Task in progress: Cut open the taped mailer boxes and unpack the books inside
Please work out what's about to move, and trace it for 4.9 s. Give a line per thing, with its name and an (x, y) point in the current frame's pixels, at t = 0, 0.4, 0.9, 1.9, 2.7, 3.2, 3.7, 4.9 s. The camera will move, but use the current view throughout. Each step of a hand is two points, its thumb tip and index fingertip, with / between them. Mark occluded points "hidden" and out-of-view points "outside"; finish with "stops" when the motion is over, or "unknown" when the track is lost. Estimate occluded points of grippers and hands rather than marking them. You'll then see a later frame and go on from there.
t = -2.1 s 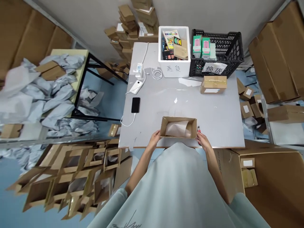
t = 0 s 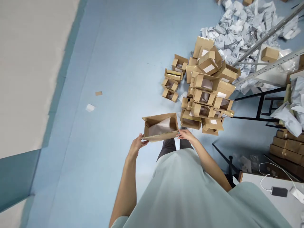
open empty cardboard box: (161, 127) (162, 120) (170, 107) (170, 107) hidden hidden hidden hidden
left hand: (141, 133)/(146, 134) (146, 119)/(147, 120) (154, 114)/(155, 114) (218, 198)/(210, 182) outside outside outside outside
right hand: (177, 129)/(177, 132) (172, 121)/(171, 123) (173, 124)/(173, 125) (213, 199)/(214, 194) outside outside outside outside

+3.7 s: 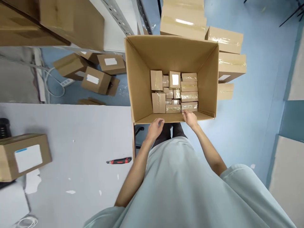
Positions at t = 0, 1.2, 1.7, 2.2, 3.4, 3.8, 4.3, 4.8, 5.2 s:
large taped mailer box: (159, 103) (159, 103) (159, 103) (158, 104) (136, 99) (87, 135) (88, 140) stops
left hand: (164, 121)/(165, 121) (172, 117)/(173, 121) (160, 109)/(159, 108) (157, 107)/(151, 106) (119, 120)/(106, 109) (73, 161)/(72, 154) (106, 127)/(106, 122) (156, 96)/(149, 92) (160, 90)/(150, 87)
right hand: (184, 113)/(183, 111) (188, 114)/(188, 117) (177, 112)/(176, 113) (162, 107)/(163, 106) (135, 99)/(138, 88) (65, 140)/(66, 135) (121, 110)/(119, 106) (168, 106)/(168, 101) (171, 111)/(167, 106)

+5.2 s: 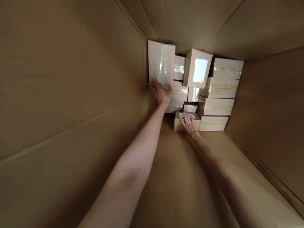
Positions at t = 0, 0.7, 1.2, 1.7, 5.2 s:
medium taped mailer box: (161, 65) (164, 86) hidden hidden hidden
small taped mailer box: (186, 122) (186, 115) outside hidden hidden
left hand: (171, 88)/(153, 79) (171, 106)/(150, 90) unknown
right hand: (185, 126)/(180, 115) (185, 127)/(189, 108) unknown

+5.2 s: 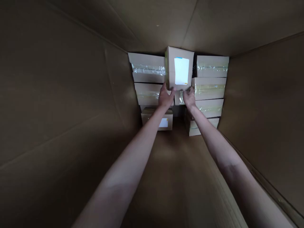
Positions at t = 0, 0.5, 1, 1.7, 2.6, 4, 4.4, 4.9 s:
squarish taped box with white label: (180, 68) (169, 82) (188, 184) hidden outside outside outside outside
left hand: (173, 89)/(166, 83) (153, 92)/(155, 95) (157, 191)/(163, 166) unknown

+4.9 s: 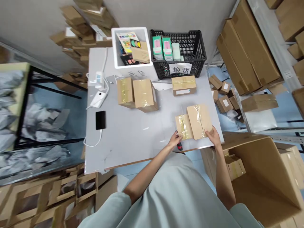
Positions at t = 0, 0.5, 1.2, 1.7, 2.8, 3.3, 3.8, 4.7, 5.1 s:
red and black utility knife: (179, 145) (179, 145) (179, 145) (179, 145) (179, 145) (176, 141) (174, 138) (188, 136) (188, 136)
flat taped cardboard box with label: (184, 85) (184, 85) (177, 83) (195, 100) (176, 119) (151, 138) (154, 143) (155, 141) (155, 138)
large taped mailer box: (200, 122) (175, 103) (174, 104) (174, 100) (177, 92) stops
small taped mailer box: (184, 127) (159, 102) stops
left hand: (184, 135)/(181, 132) (162, 112)/(158, 108) (183, 121)/(173, 105) (182, 117)/(174, 101) (153, 141)/(152, 136) (142, 146)/(141, 137) (145, 153)/(141, 143) (147, 153)/(144, 144) (147, 152)/(144, 143)
right hand: (205, 130)/(208, 126) (181, 108)/(182, 106) (183, 91)/(182, 79) (191, 108)/(203, 101) (173, 129)/(184, 121) (160, 148)/(157, 133) (174, 147)/(174, 137) (188, 139)/(190, 134) (166, 146)/(165, 142)

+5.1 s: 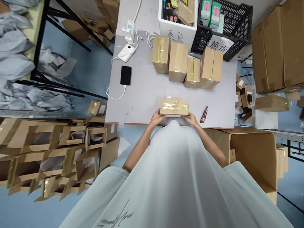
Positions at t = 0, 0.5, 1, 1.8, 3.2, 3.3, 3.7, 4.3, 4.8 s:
red and black utility knife: (204, 115) (204, 115) (204, 115) (204, 115) (204, 114) (203, 114) (201, 100) (211, 98) (213, 99)
flat taped cardboard box with label: (174, 108) (176, 107) (176, 108) (175, 108) (175, 113) (176, 113) (181, 106) (181, 106) hidden
left hand: (166, 117)/(163, 109) (164, 110)/(164, 109) (160, 116)/(162, 113) (165, 119)/(165, 113) (165, 111)/(159, 106) (166, 110)/(163, 105) (190, 112)/(190, 107) (197, 111)/(193, 110) (198, 109)/(195, 108)
right hand: (184, 117)/(183, 113) (187, 111)/(187, 110) (190, 114)/(189, 115) (187, 120)/(186, 113) (203, 116)/(207, 116) (201, 116)/(204, 117) (199, 102)/(196, 103) (204, 102)/(202, 101) (202, 104)/(203, 103)

